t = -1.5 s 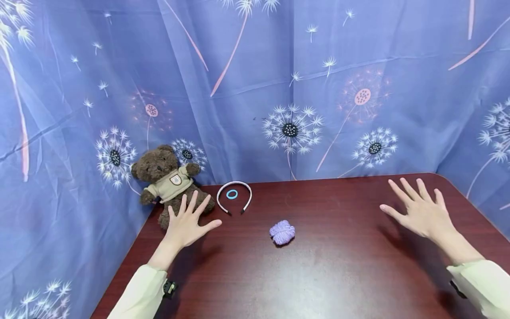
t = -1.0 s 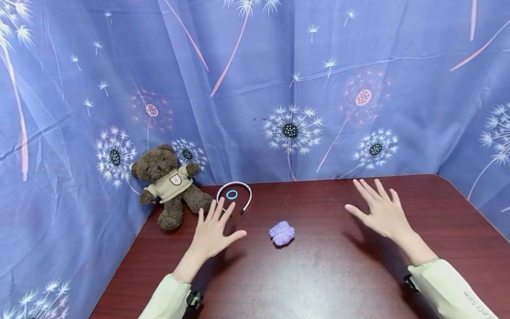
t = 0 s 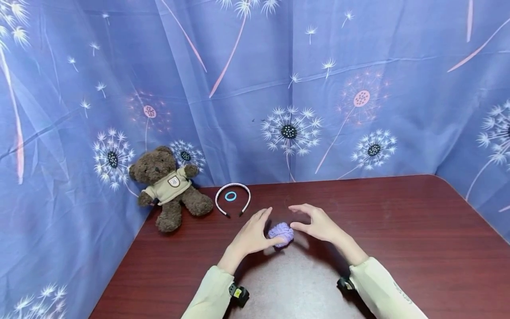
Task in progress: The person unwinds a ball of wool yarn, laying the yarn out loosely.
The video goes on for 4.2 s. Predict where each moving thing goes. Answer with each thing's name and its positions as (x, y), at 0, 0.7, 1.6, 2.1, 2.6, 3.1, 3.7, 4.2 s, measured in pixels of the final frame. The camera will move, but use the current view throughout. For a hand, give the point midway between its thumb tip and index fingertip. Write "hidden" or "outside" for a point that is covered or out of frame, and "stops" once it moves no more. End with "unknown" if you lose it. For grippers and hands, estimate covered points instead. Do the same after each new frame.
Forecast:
purple ball of wool yarn: (281, 234) (280, 234) (281, 181) (285, 180) (281, 180) (281, 181) (284, 182) (289, 184)
left hand: (280, 224) (284, 235) (285, 183) (291, 180) (286, 176) (286, 179) (290, 181) (293, 181)
right hand: (293, 216) (288, 228) (291, 182) (294, 177) (297, 177) (294, 180) (298, 177) (304, 176)

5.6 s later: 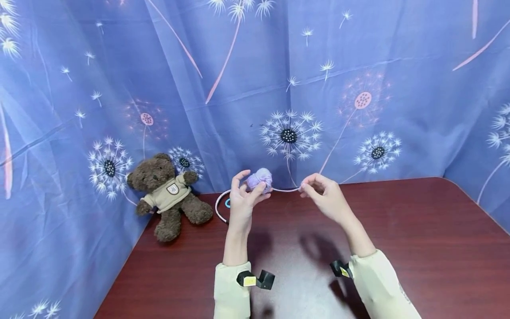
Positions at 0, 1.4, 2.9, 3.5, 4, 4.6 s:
purple ball of wool yarn: (259, 182) (255, 187) (240, 184) (232, 184) (233, 183) (230, 186)
left hand: (259, 178) (258, 186) (245, 182) (237, 183) (239, 180) (232, 182)
right hand: (305, 186) (338, 174) (362, 171) (384, 168) (389, 169) (386, 176)

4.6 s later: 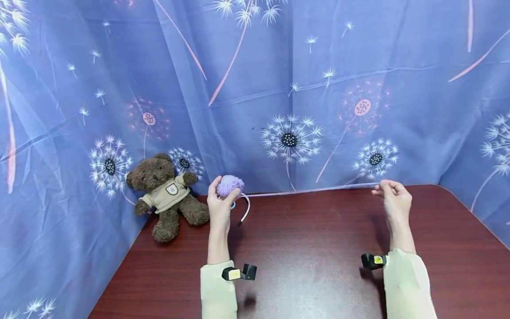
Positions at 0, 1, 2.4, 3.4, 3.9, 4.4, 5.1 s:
purple ball of wool yarn: (230, 187) (245, 190) (279, 201) (273, 197) (253, 189) (254, 195) (235, 188)
left hand: (232, 184) (250, 188) (288, 192) (281, 195) (258, 188) (256, 192) (235, 187)
right hand: (384, 181) (389, 187) (292, 195) (321, 185) (343, 177) (371, 173) (406, 182)

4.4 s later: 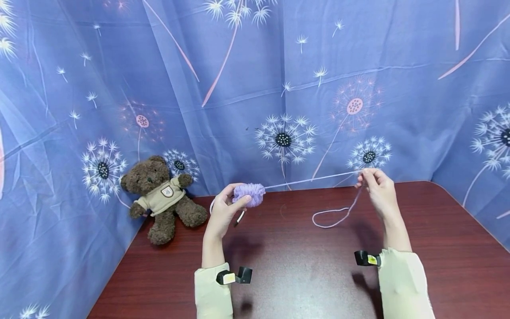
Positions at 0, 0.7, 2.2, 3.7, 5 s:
purple ball of wool yarn: (249, 195) (229, 189) (254, 192) (222, 188) (221, 184)
left hand: (250, 192) (230, 187) (255, 189) (220, 188) (221, 184)
right hand: (363, 171) (398, 179) (303, 185) (400, 177) (395, 184)

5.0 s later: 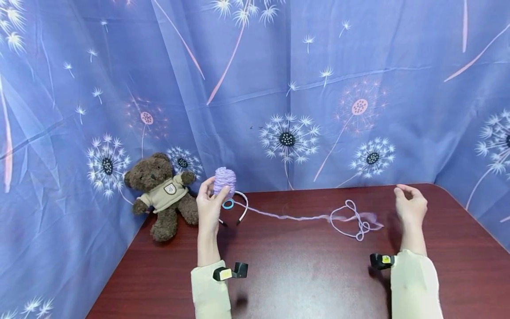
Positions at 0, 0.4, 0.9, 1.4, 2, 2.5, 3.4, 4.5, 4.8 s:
purple ball of wool yarn: (225, 183) (241, 181) (266, 182) (249, 185) (240, 185) (240, 187) (240, 186) (264, 191) (271, 194)
left hand: (224, 182) (242, 181) (265, 183) (252, 181) (243, 180) (241, 180) (242, 183) (265, 187) (272, 189)
right hand: (399, 186) (335, 178) (270, 210) (300, 188) (316, 183) (341, 173) (381, 173) (302, 188) (278, 205)

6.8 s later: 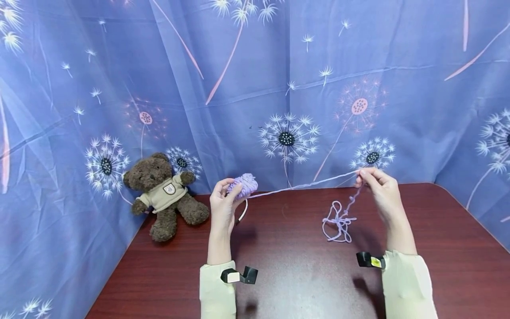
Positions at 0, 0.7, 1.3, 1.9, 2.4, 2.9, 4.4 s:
purple ball of wool yarn: (243, 186) (258, 202) (249, 207) (233, 205) (244, 203) (262, 203) (241, 198)
left hand: (241, 183) (255, 194) (253, 197) (238, 191) (255, 190) (274, 197) (250, 198)
right hand: (362, 172) (402, 167) (413, 170) (408, 176) (365, 177) (282, 202) (374, 166)

